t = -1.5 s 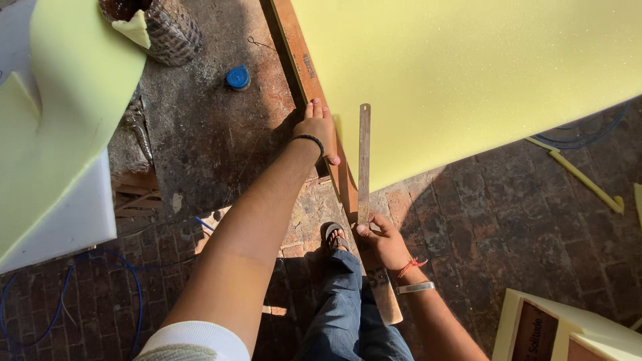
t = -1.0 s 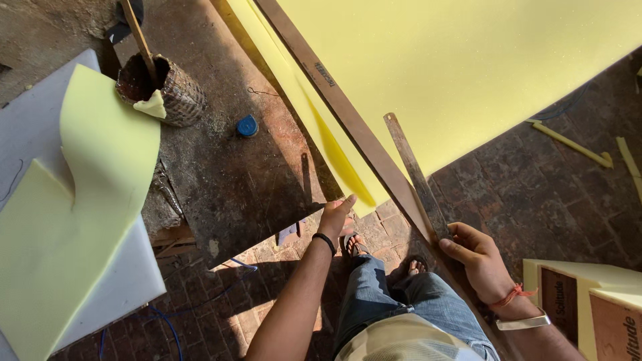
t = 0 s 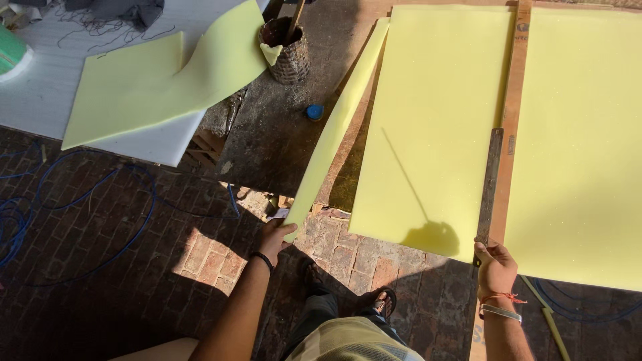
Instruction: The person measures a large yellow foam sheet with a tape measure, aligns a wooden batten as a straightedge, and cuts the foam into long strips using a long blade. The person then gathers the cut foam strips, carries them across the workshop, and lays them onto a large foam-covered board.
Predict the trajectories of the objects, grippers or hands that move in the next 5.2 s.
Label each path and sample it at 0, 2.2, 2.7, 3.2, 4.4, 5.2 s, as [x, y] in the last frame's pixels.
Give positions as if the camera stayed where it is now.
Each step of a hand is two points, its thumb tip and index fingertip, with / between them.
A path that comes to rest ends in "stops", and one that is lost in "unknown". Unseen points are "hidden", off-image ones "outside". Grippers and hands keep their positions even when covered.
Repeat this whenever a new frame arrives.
long metal blade: [488, 196] [410, 149] [409, 124] [423, 126] [437, 41] [424, 58]
wooden batten: [508, 135] [500, 59] stops
blue tape measure: [314, 111] [314, 111] [314, 111] [314, 111] [373, 70] [381, 57]
pair of yellow foam strips: [336, 125] [235, 115] stops
right hand: [478, 243]/[479, 242] [394, 183]/[390, 187] [398, 157]/[394, 162] [402, 153]/[399, 155] [407, 69]/[406, 76] [402, 76]/[408, 79]

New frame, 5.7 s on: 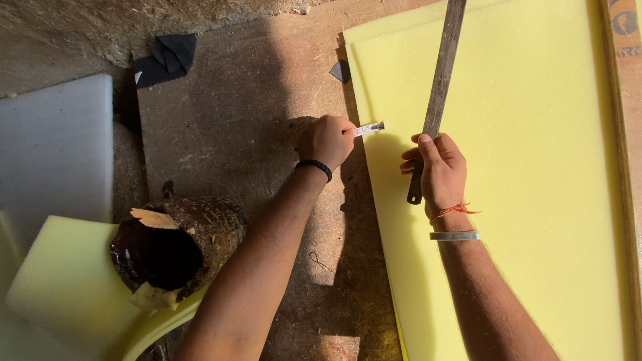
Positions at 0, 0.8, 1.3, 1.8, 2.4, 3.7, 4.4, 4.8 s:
long metal blade: [437, 98] [410, 200] [404, 188] [405, 196] [461, 268] outside outside outside
blue tape measure: [349, 132] [352, 131] [353, 130] [353, 130] [354, 170] [400, 360] stops
left hand: [351, 129]/[355, 131] [354, 126]/[354, 130] [355, 126]/[354, 130] [356, 125]/[356, 130] [362, 167]/[362, 169] [394, 327]/[390, 326] stops
right hand: [417, 140]/[413, 147] [407, 228]/[414, 198] [404, 216]/[408, 186] [404, 213]/[406, 186] [456, 304]/[466, 272] outside stops

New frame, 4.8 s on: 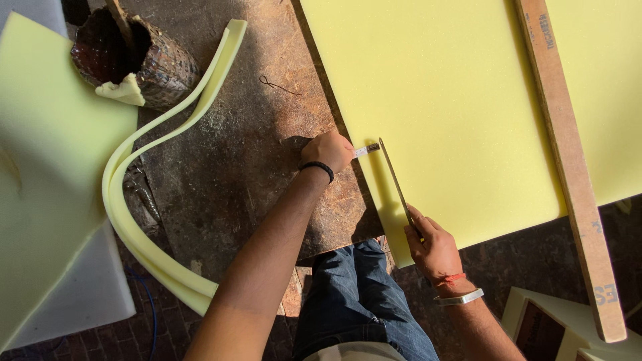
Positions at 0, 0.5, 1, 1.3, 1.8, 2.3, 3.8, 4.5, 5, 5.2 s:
long metal blade: [402, 203] [400, 198] [435, 213] [572, 114] [524, 121] [397, 196] [354, 204] [446, 161] [412, 119] [409, 118]
wooden batten: [551, 70] [551, 70] [551, 70] [523, 41] [497, 17] [379, 97] [321, 106] [317, 93] [308, 84] [305, 81]
blue tape measure: [349, 153] [349, 154] [350, 156] [300, 157] hidden hidden hidden [270, 164] stops
left hand: [349, 149]/[348, 153] [349, 150]/[348, 155] [348, 154]/[348, 158] [317, 149]/[312, 157] [301, 123]/[295, 108] [318, 32]/[308, 23] [336, 36]/outside [353, 73]/[323, 39] [409, 205]/[367, 173] [405, 206]/[364, 175]
right hand: [405, 229]/[405, 204] [406, 228]/[404, 204] [444, 232]/[445, 212] [549, 134]/[587, 117] [509, 137]/[530, 128] [407, 200]/[428, 183] [370, 205]/[389, 188] [448, 166]/[442, 159] [394, 140]/[415, 116] [391, 140]/[414, 119]

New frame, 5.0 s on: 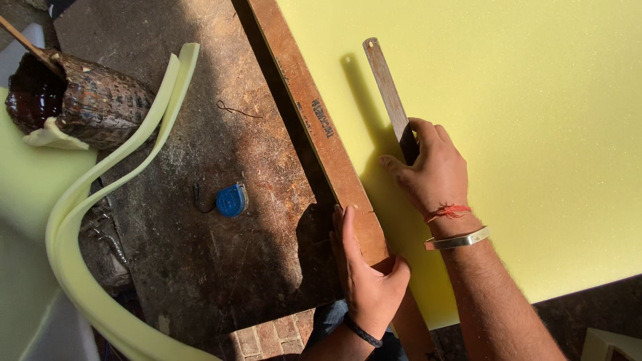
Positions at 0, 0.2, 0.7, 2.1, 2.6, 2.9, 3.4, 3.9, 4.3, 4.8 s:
long metal blade: [403, 130] [400, 130] [399, 131] [423, 154] [370, 77] [374, 78] outside outside outside outside
wooden batten: [309, 100] [306, 100] [308, 102] [307, 96] [305, 86] [305, 85] [302, 85] [291, 53] [292, 37] [285, 38]
left hand: [407, 246]/[346, 207] [401, 248]/[342, 210] [407, 248]/[344, 208] [286, 20]/outside [289, 3]/outside [288, 8]/outside [289, 36]/outside [287, 47]/outside [295, 59]/outside [292, 55]/[266, 16]
right hand: [382, 160]/[408, 126] [379, 160]/[408, 130] [377, 162]/[408, 128] [413, 185]/[437, 155] [369, 95]/[379, 76] [374, 95]/[383, 76] [344, 49]/[361, 24] outside outside outside

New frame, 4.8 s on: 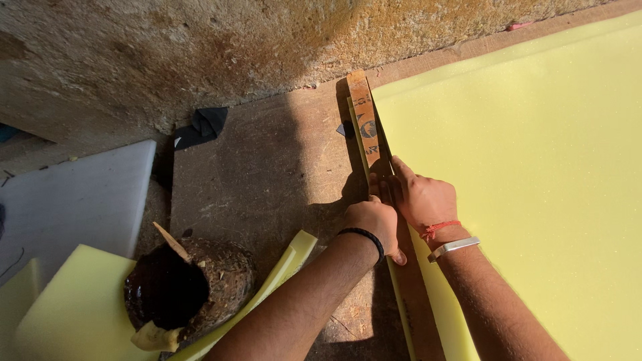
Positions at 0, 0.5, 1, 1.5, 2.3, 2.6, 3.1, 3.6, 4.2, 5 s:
long metal blade: [387, 152] [386, 159] [407, 232] [438, 352] outside outside outside outside outside outside
wooden batten: [401, 256] [403, 264] [408, 288] [406, 308] [429, 357] [430, 349] outside outside outside outside
left hand: [401, 267]/[374, 208] [400, 264]/[375, 204] [390, 249]/[375, 177] [392, 244]/[373, 172] outside/[418, 327] outside/[425, 331] outside outside outside outside
right hand: [388, 180]/[396, 153] [399, 199]/[395, 173] [416, 260]/[410, 230] outside/[447, 347] outside outside outside outside outside outside

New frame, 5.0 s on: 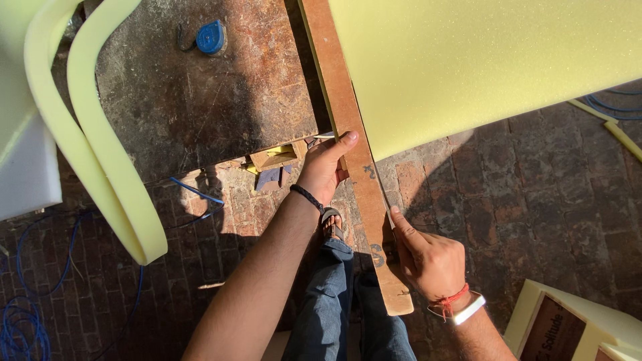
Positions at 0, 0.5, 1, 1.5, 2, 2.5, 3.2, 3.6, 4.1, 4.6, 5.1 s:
long metal blade: [386, 199] [416, 250] [354, 125] [474, 82] [513, 36] outside [208, 44] [209, 58] [169, 63] [115, 35] outside
wooden batten: [340, 90] [336, 82] outside outside outside outside outside outside outside outside hidden
pair of yellow foam strips: [62, 80] [62, 80] [62, 80] [62, 80] [62, 80] [62, 80] [62, 80] [79, 54] [88, 95] [5, 84] outside
pair of yellow foam strips: hidden hidden [358, 83] outside outside [181, 12] [193, 54] [194, 45] [176, 67] [118, 86] outside
left hand: [353, 136]/[354, 134] [351, 137]/[353, 136] [336, 144]/[350, 146] [359, 134]/[359, 131] [253, 161]/[269, 157] [139, 203]/[140, 193] [133, 189]/[112, 190] [162, 113]/[116, 106] [162, 143]/[164, 134] [151, 138]/[94, 114] outside
right hand: [398, 239]/[395, 210] [435, 295]/[437, 270] [371, 171]/[366, 177] [498, 161]/[481, 165] [531, 96]/[530, 93] [360, 59]/[356, 58] [227, 100]/[229, 100] [211, 105]/[223, 99] [176, 117]/[186, 113] [120, 112]/[132, 127] outside

